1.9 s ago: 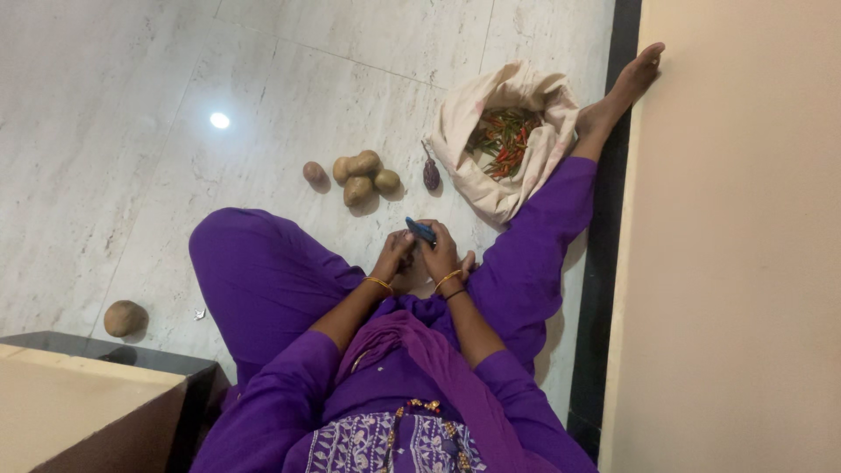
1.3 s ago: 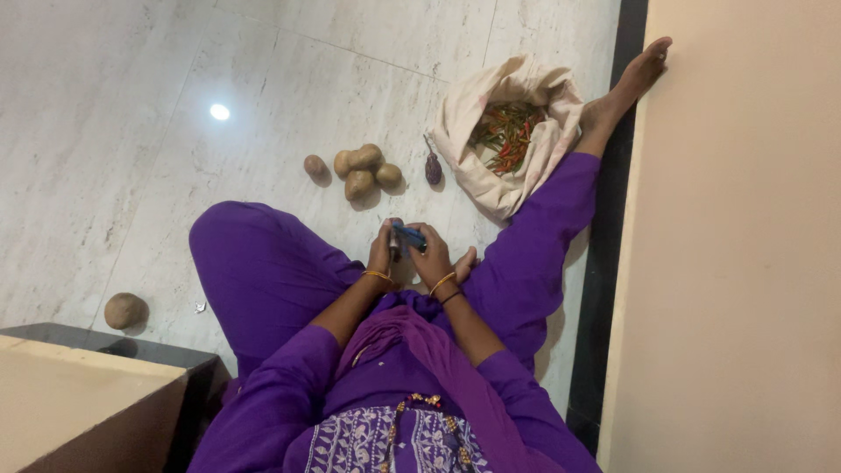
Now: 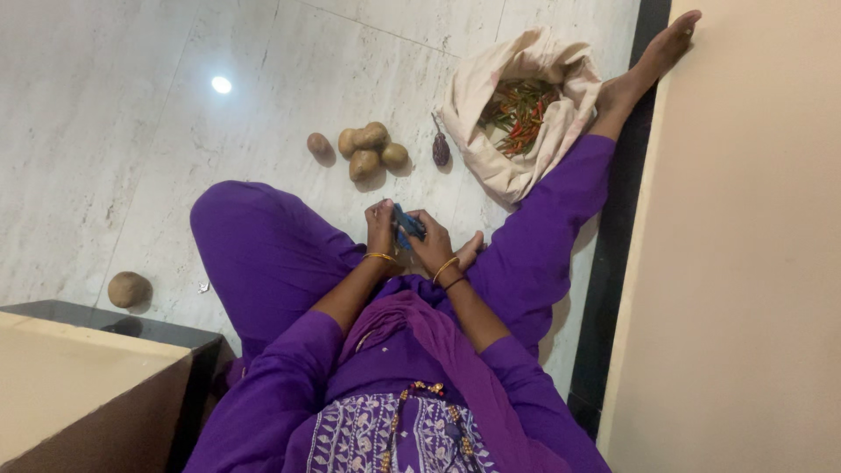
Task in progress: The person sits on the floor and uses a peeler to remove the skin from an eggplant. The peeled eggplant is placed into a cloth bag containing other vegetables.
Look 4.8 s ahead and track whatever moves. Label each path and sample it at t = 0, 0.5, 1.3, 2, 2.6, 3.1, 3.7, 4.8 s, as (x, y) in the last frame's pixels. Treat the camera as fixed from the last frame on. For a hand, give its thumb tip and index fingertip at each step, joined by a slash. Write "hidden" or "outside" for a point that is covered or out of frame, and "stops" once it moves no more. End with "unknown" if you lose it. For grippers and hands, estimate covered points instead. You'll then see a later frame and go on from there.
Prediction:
blue peeler: (409, 223) (420, 219) (464, 147) (484, 195) (494, 205) (492, 213) (502, 197) (461, 133)
small purple striped eggplant: (394, 226) (407, 217) (457, 158) (456, 182) stops
left hand: (385, 203)/(385, 205) (399, 209)/(401, 196) (419, 212)/(418, 203) (572, 378)/(639, 359) (628, 468)/(679, 456) (617, 449)/(657, 430) (577, 410)/(607, 391) (419, 222)/(420, 218)
right hand: (405, 227)/(409, 216) (424, 215)/(418, 203) (447, 157)/(465, 141) (473, 196)/(481, 185) (483, 206)/(492, 195) (481, 214)/(490, 204) (495, 197)/(500, 192) (456, 137)/(456, 117)

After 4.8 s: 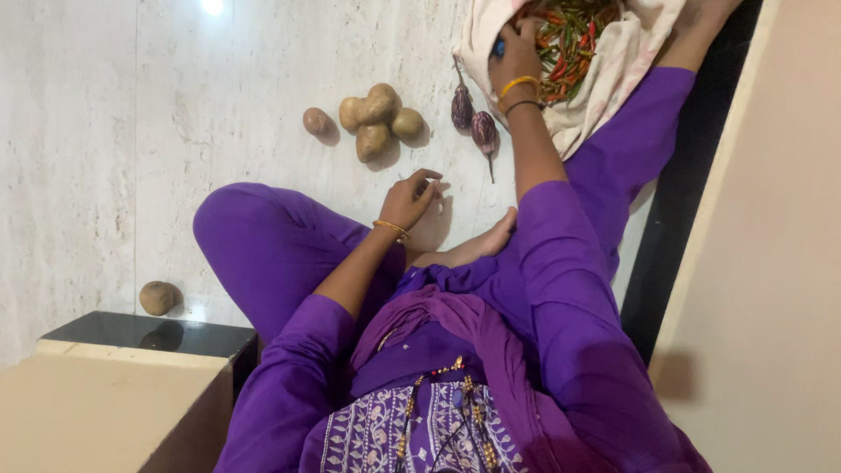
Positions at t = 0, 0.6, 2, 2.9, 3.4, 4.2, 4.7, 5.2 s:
blue peeler: (499, 49) (584, 73) (435, 206) (429, 204) (426, 203) (442, 193) (446, 186) (440, 194)
small purple striped eggplant: hidden (581, 54) (413, 209) (411, 197) (407, 189) (430, 193) (421, 188) (424, 187)
left hand: (436, 184)/(437, 177) (431, 171)/(435, 162) (419, 200)/(422, 197) (403, 171)/(412, 185) (398, 162)/(410, 175) (425, 177)/(437, 184) (405, 172)/(421, 166) (430, 180)/(434, 164)
right hand: (492, 54)/(495, 22) (569, 70)/(583, 63) (431, 216)/(437, 187) (422, 209)/(419, 196) (418, 208)/(415, 192) (433, 196)/(429, 181) (443, 187)/(444, 173) (432, 194)/(428, 181)

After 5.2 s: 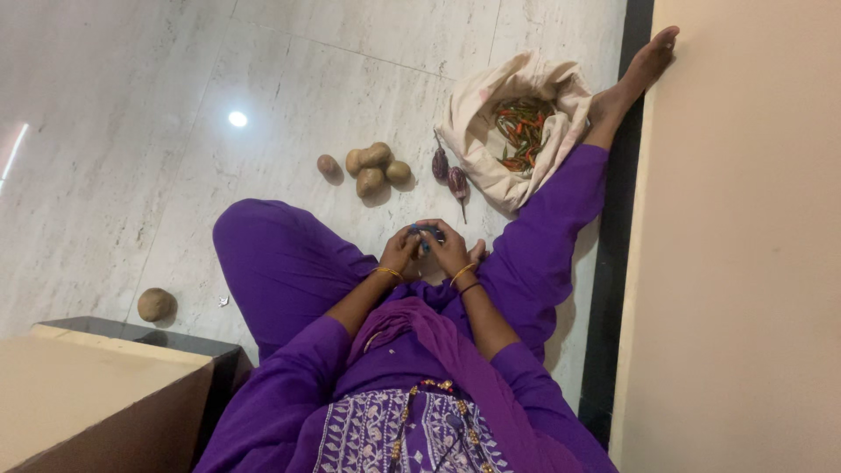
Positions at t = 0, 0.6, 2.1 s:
left hand: (421, 235)/(424, 225) (399, 219)/(399, 223) (402, 224)/(418, 225)

